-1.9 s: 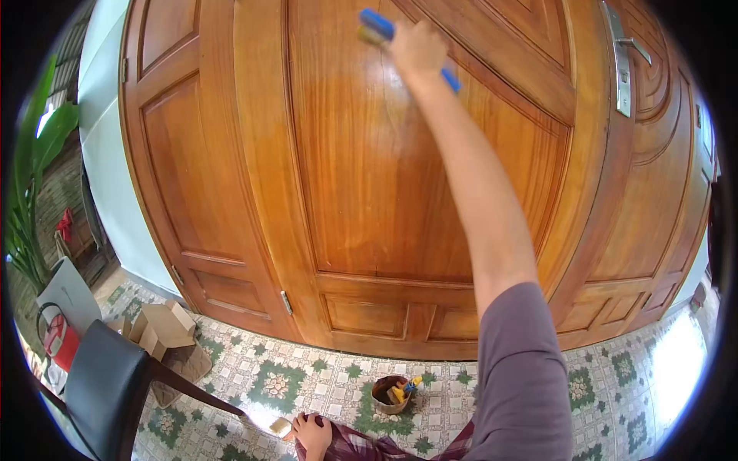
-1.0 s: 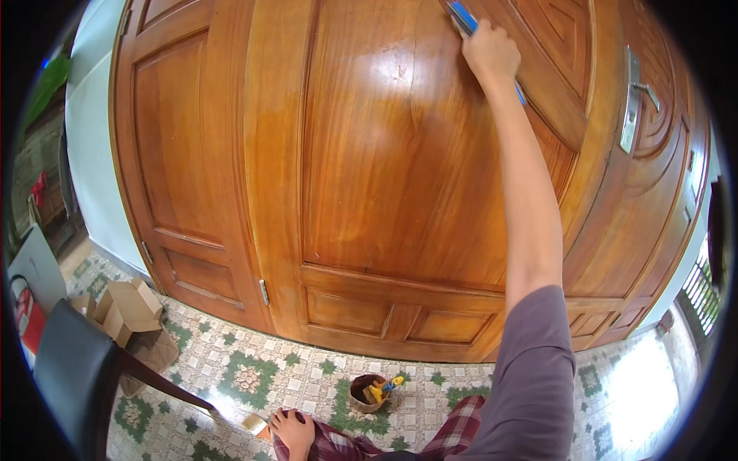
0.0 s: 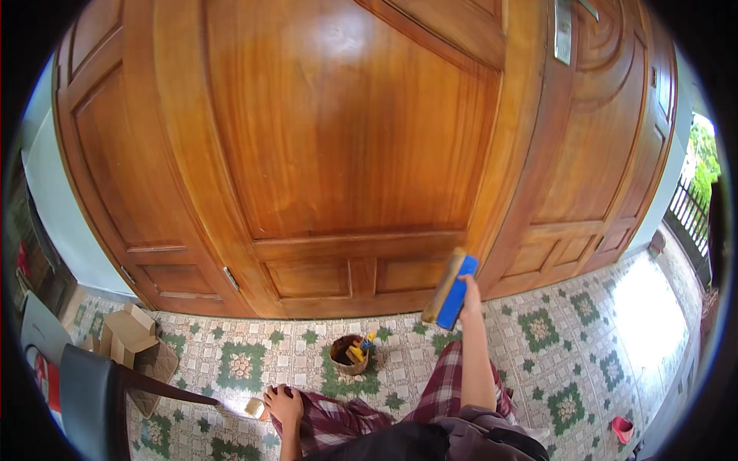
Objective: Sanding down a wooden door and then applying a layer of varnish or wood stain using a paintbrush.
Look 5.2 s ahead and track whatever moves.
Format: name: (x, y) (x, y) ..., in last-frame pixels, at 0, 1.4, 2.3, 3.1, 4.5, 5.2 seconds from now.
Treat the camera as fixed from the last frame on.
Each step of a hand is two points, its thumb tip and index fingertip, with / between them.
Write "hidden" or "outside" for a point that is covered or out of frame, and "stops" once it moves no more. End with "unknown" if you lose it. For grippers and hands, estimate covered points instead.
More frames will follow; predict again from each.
blue applicator pad with yellow sponge: (452, 289) (479, 133) (446, 281) (475, 241) (355, 243) (424, 236)
right hand: (458, 276)/(454, 273) (477, 114)/(491, 103) (446, 273)/(456, 267) (471, 248)/(458, 225) (343, 251)/(335, 241) (417, 246)/(413, 224)

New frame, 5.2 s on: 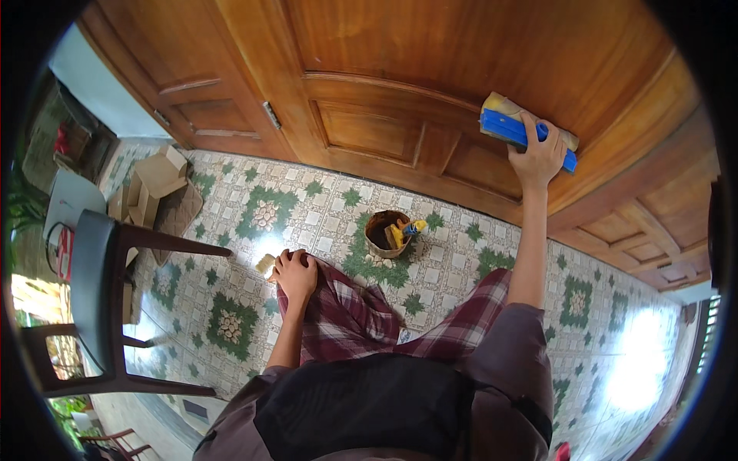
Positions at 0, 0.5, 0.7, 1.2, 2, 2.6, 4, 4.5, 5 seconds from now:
blue applicator pad with yellow sponge: (529, 134) (356, 81) (341, 81) (359, 37) outside (299, 12) (307, 36) hidden hidden
left hand: (310, 259)/(302, 253) (313, 258)/(306, 253) (313, 259)/(306, 255) (313, 258)/(306, 252) (261, 338)/(247, 338) unknown
right hand: (515, 142)/(522, 113) (339, 82)/(342, 75) (325, 84)/(328, 77) (353, 35)/(341, 17) outside (288, 3)/outside (294, 14)/outside unknown

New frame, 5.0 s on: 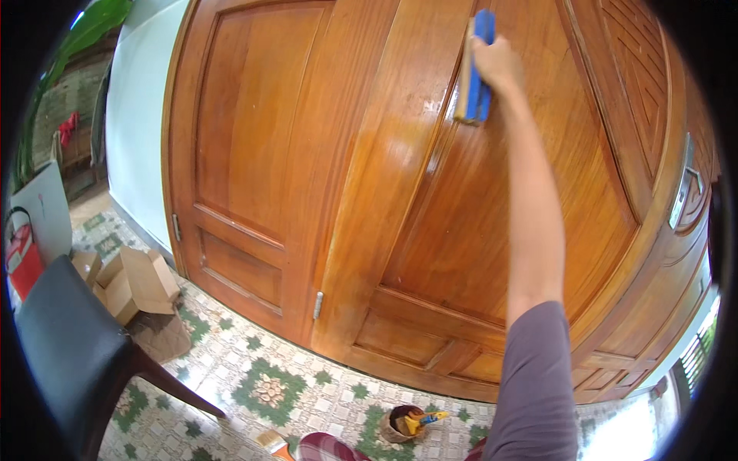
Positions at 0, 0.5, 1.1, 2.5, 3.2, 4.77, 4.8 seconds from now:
blue applicator pad with yellow sponge: (476, 68) (394, 288) (388, 228) (399, 122) (425, 122) (335, 344) (339, 342)
right hand: (474, 38)/(491, 43) (384, 277)/(399, 250) (373, 228)/(366, 201) (378, 114)/(374, 103) (398, 111)/(404, 98) (328, 344)/(321, 329) (331, 343)/(323, 327)

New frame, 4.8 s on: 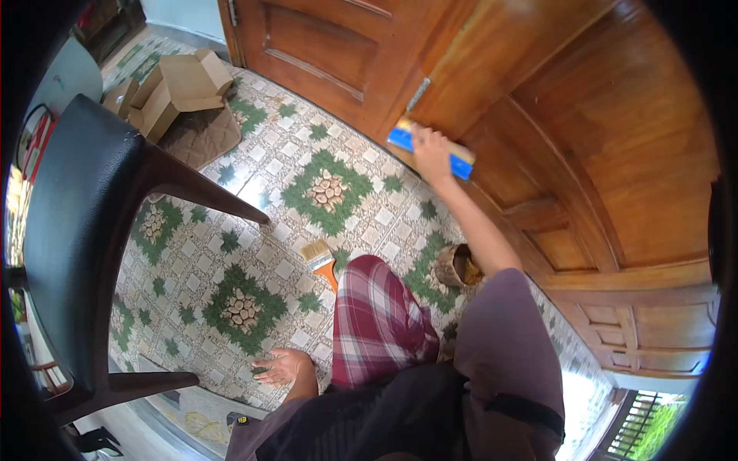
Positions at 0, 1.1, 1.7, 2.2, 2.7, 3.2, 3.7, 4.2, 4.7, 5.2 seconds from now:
blue applicator pad with yellow sponge: (431, 149) (564, 236) (564, 243) (538, 226) (608, 259) (561, 197) (600, 278) (584, 279) (655, 289) (695, 276)
right hand: (421, 147)/(417, 126) (560, 241)/(563, 218) (558, 235)/(565, 222) (525, 222)/(533, 210) (608, 254)/(614, 260) (551, 194)/(569, 188) (606, 269)/(606, 280) (585, 273)/(590, 279) (666, 280)/(664, 288) (707, 267)/(710, 272)

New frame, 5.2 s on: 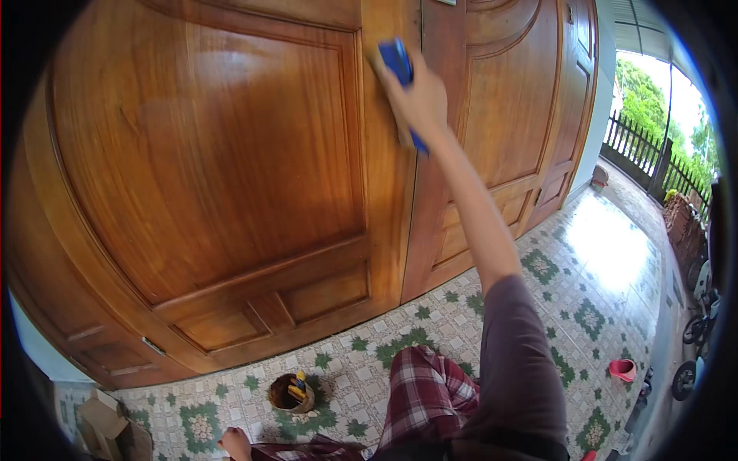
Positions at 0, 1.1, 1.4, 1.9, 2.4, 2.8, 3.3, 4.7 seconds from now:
blue applicator pad with yellow sponge: (400, 96) (418, 134) (409, 214) (421, 152) (411, 184) (402, 293) (401, 284) (391, 300)
left hand: (236, 430)/(236, 435) (234, 425)/(236, 429) (228, 420)/(231, 424) (229, 426)/(230, 430) (223, 431)/(222, 434) (219, 427)/(220, 431) (221, 429)/(224, 432) (225, 422)/(227, 424)
right hand: (385, 70)/(404, 59) (416, 106)/(435, 104) (404, 192)/(419, 185) (412, 128)/(433, 123) (403, 173)/(417, 164) (400, 282)/(410, 277) (394, 279)/(405, 273) (390, 289)/(406, 284)

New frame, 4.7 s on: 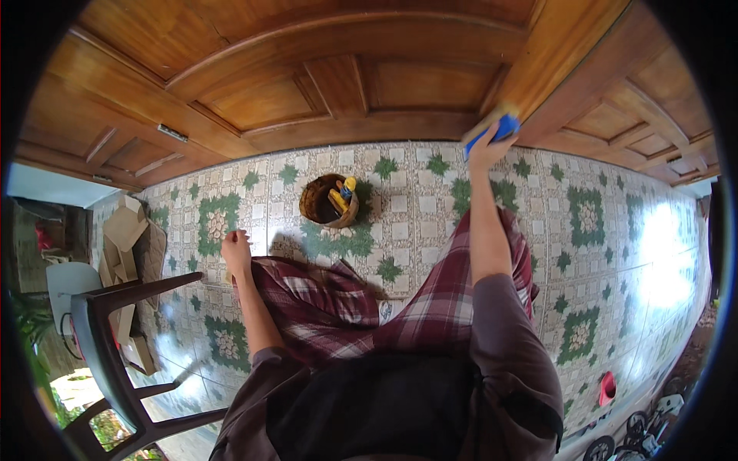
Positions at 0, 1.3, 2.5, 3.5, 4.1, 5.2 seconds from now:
blue applicator pad with yellow sponge: (490, 133) (495, 138) (419, 130) (422, 116) (276, 134) (273, 154)
brown varnish can with yellow brush inside: (329, 201) (329, 201) (317, 203) (211, 225) stops
left hand: (237, 231)/(240, 233) (244, 239)/(251, 235) (328, 224)/(291, 188) (230, 219)/(192, 237) (218, 204)/(181, 225) (213, 209)/(186, 230)
right hand: (495, 119)/(514, 123) (487, 132)/(504, 137) (408, 135)/(427, 129) (410, 108)/(433, 115) (268, 139)/(283, 136) (270, 165)/(263, 150)

